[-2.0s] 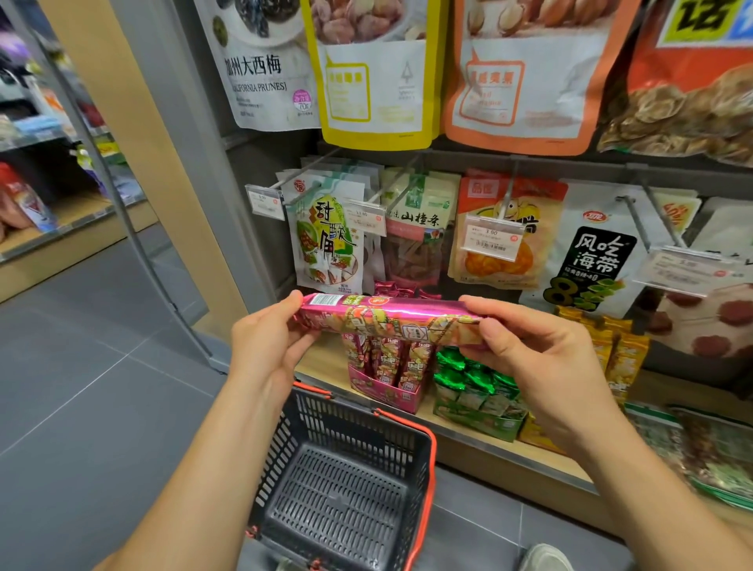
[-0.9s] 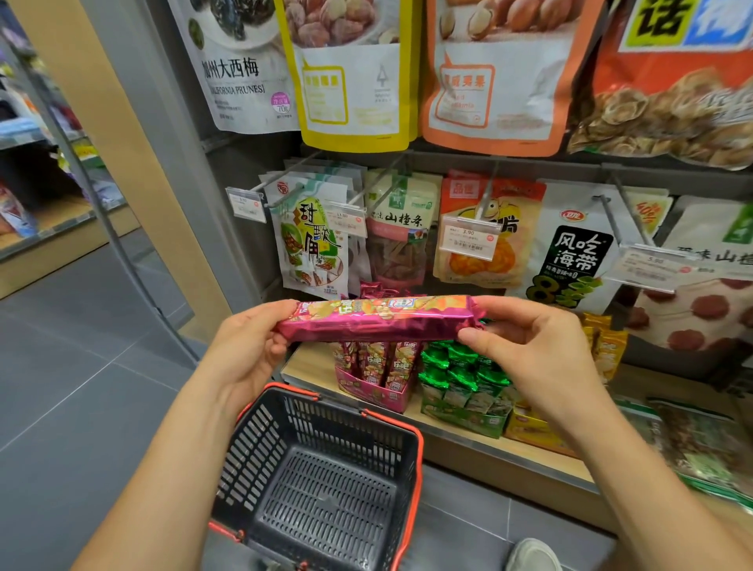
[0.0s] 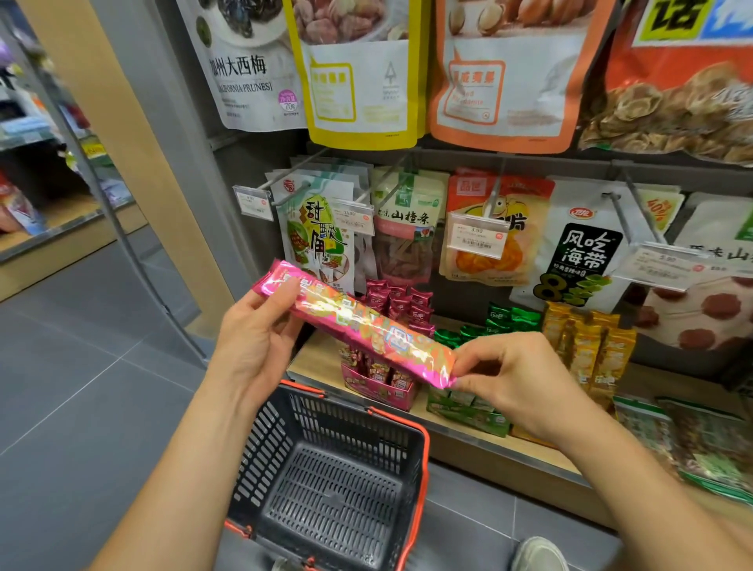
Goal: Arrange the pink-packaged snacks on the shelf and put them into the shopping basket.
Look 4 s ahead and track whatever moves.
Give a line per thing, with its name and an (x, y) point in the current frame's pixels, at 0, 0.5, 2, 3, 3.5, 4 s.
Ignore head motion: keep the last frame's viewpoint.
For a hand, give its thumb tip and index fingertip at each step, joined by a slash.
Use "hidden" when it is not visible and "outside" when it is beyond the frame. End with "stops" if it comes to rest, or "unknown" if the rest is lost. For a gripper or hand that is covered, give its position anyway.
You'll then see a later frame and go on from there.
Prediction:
pink snack pack: (356, 325) (332, 332) (482, 281) (461, 297) (451, 295) (446, 306)
left hand: (296, 283)/(300, 276) (309, 294)/(297, 275) (431, 331)/(427, 321) (411, 345)/(407, 347) (383, 330)/(401, 300) (396, 307)/(407, 309)
right hand: (447, 384)/(444, 380) (354, 385)/(356, 361) (489, 266)/(487, 240) (469, 268)/(467, 249) (467, 272)/(463, 247) (461, 281)/(465, 263)

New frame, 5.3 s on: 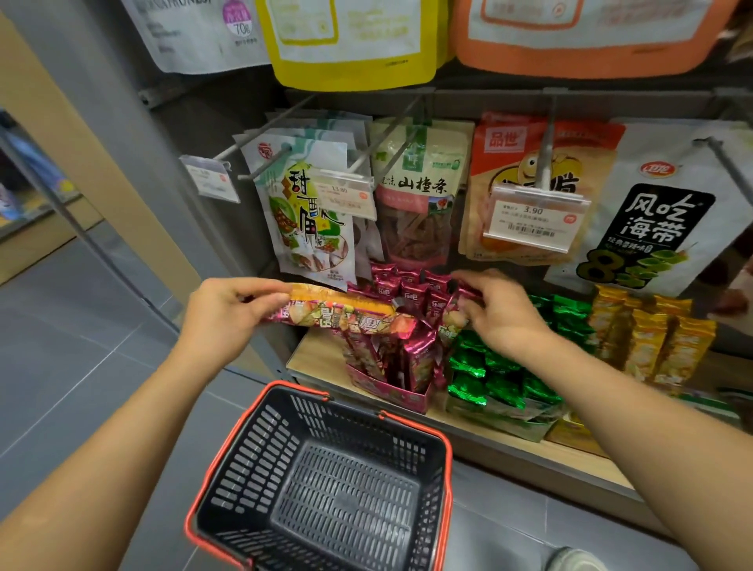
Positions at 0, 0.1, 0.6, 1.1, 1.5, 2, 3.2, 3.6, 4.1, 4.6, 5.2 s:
pink snack pack: (453, 318) (442, 329) (412, 339) hidden hidden hidden hidden hidden hidden hidden hidden
torn pink snack pack with chips showing: (341, 311) (328, 311) (295, 357) (296, 385) (282, 411) (297, 409) (351, 482) (355, 474) (338, 470) (343, 478) (343, 478)
left hand: (284, 295)/(292, 286) (269, 297)/(277, 290) (221, 338)/(228, 335) (223, 427)/(217, 367) (213, 421)/(221, 380) (230, 427)/(237, 385) (298, 488)/(311, 464) (294, 459)/(312, 438) (288, 447)/(302, 431) (378, 336)/(383, 315) (402, 338)/(391, 316)
right hand: (461, 301)/(450, 273) (447, 313)/(441, 287) (406, 285)/(403, 273) (369, 405)/(359, 373) (396, 428)/(391, 393) (270, 404)/(249, 307) (375, 498)/(373, 477) (371, 492)/(376, 476) (367, 468)/(367, 450) (423, 328)/(421, 302) (417, 323)/(414, 298)

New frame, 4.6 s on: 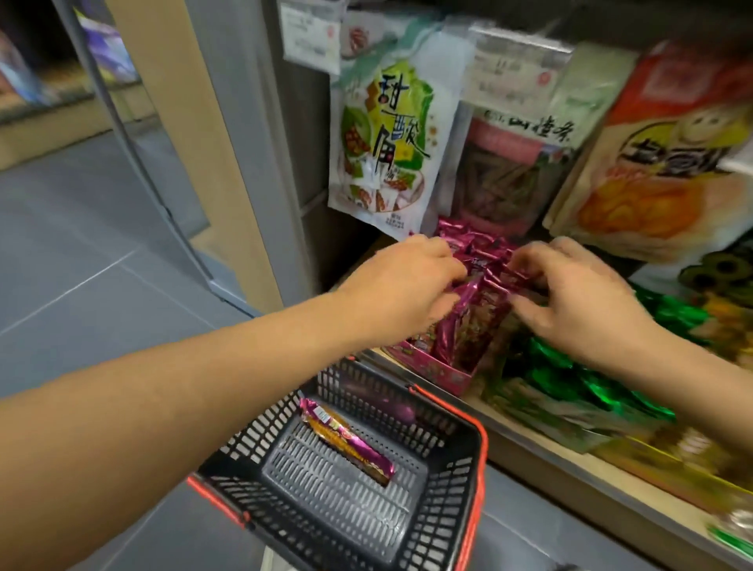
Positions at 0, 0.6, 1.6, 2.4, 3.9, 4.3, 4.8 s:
pink snack pack: hidden hidden (509, 279) (698, 285) (654, 486) (612, 409) (594, 436)
left hand: (456, 293)/(462, 270) (471, 304)/(463, 276) (484, 323)/(523, 291) (523, 281)/(549, 270) (570, 239)/(587, 286) (595, 259)/(584, 283) (582, 208)/(521, 178)
right hand: (507, 296)/(509, 265) (491, 292)/(489, 262) (516, 278)/(518, 271) outside (536, 413)/(538, 380) (523, 409)/(568, 351) (527, 446)/(522, 368)

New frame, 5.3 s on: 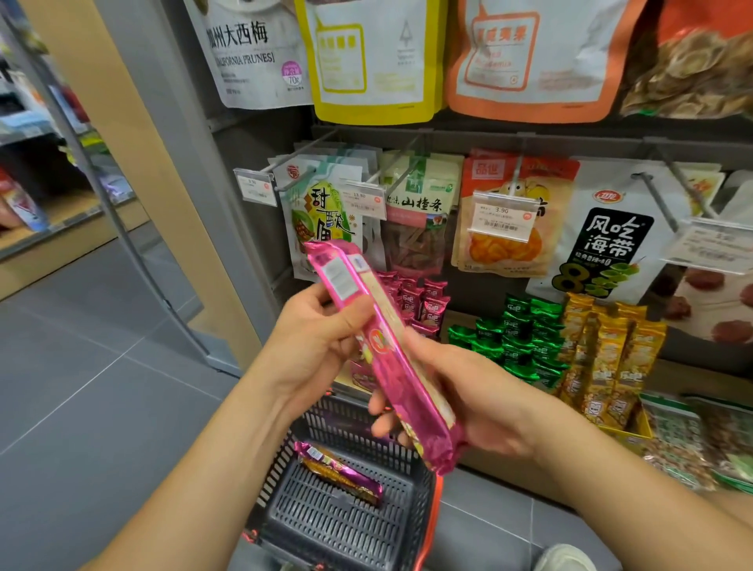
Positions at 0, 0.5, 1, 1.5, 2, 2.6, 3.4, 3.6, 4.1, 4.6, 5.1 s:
pink snack pack: (386, 353) (364, 335) (358, 331) (368, 319) (357, 323) (431, 370) (530, 261) (512, 271) (438, 303) (429, 324) hidden
left hand: (384, 308)/(376, 288) (330, 261)/(336, 280) (302, 272)/(317, 274) (317, 285)/(317, 292) (310, 284)/(304, 281) (428, 337)/(428, 302) (431, 323)/(440, 290) (421, 340)/(434, 310) (392, 341)/(415, 327) (406, 349)/(425, 294) (401, 351)/(426, 307)
right hand: (396, 335)/(362, 370) (380, 366)/(385, 376) (393, 410)/(374, 370) (411, 367)/(440, 330) (430, 376)/(434, 381) (437, 354)/(427, 298) (565, 240)/(573, 224) (531, 257)/(546, 238) (440, 292)/(445, 281) (437, 323)/(424, 314) (428, 297)/(423, 287)

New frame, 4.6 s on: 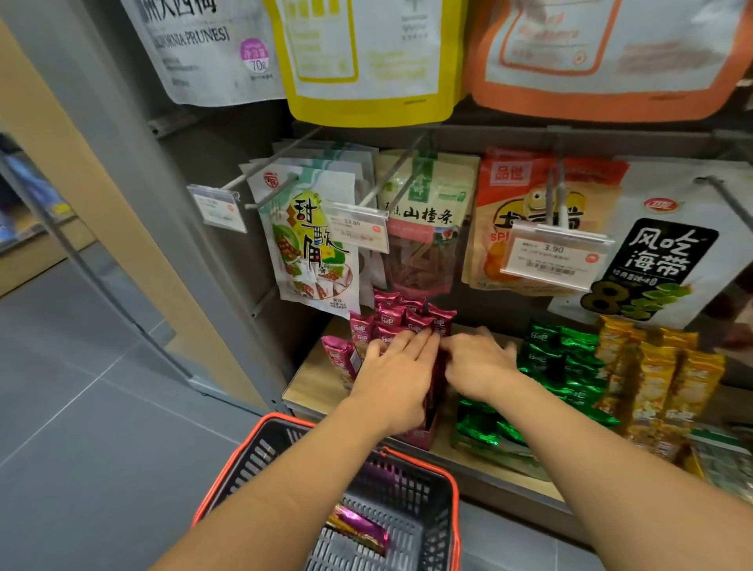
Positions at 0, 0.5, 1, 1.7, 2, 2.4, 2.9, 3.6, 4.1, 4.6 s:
pink snack pack: hidden (436, 320) (500, 325) outside (531, 510) (526, 504) (451, 456) (351, 386) (342, 370) (344, 389)
left hand: (413, 394)/(434, 326) (407, 396)/(435, 340) (415, 399)/(437, 333) (584, 539)/(561, 459) (506, 454)/(481, 387) (387, 380)/(399, 351) (369, 346)/(383, 355) (242, 300)/(280, 310) (288, 322)/(284, 307) (293, 312)/(288, 319)
right hand: (449, 360)/(432, 346) (436, 323)/(429, 310) (540, 313)/(541, 302) (542, 397)/(528, 346) (485, 391)/(414, 393) (444, 440)/(442, 458) (370, 452)/(409, 405) (403, 483)/(382, 437) (411, 450)/(394, 444) (403, 491)/(416, 433)

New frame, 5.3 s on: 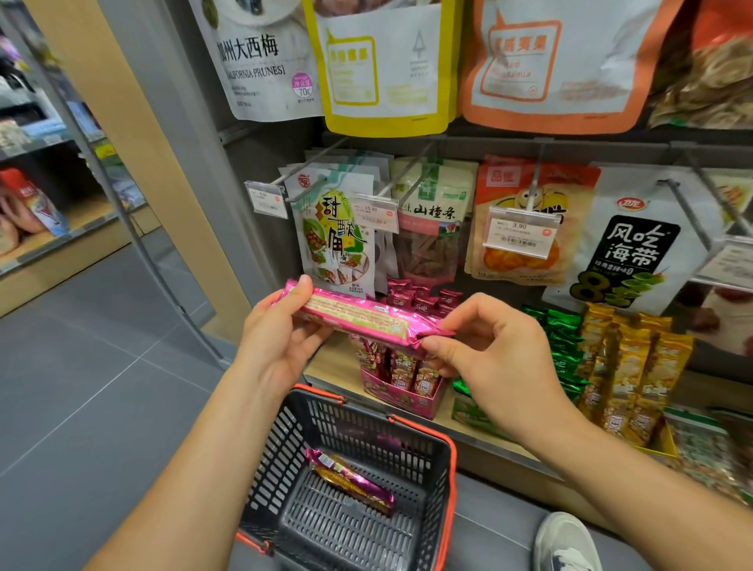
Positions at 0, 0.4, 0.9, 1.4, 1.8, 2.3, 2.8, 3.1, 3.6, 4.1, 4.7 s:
pink snack pack: (365, 318) (361, 324) (363, 320) (381, 342) (391, 344) (422, 358) (427, 369) (434, 366) (432, 362) hidden hidden
pink snack pack: hidden hidden hidden hidden hidden (358, 325) (358, 325) (358, 325) (366, 334) (380, 350) (381, 368)
left hand: (314, 280)/(308, 290) (325, 283)/(309, 275) (320, 277)/(310, 260) (346, 296)/(336, 281) (391, 326)/(389, 290) (417, 345)/(431, 317) (412, 350)/(432, 334) (417, 346)/(433, 335) (391, 315)/(404, 309) (334, 266)/(326, 267) (305, 269)/(318, 277)
right hand: (421, 343)/(441, 337) (409, 384)/(433, 358) (422, 376)/(427, 341) (435, 442)/(451, 389) (455, 314)/(457, 311) (436, 328)/(438, 311) (447, 314)/(442, 315) (432, 324)/(440, 336) (434, 346)/(447, 324) (370, 327)/(356, 325) (358, 372)/(359, 346)

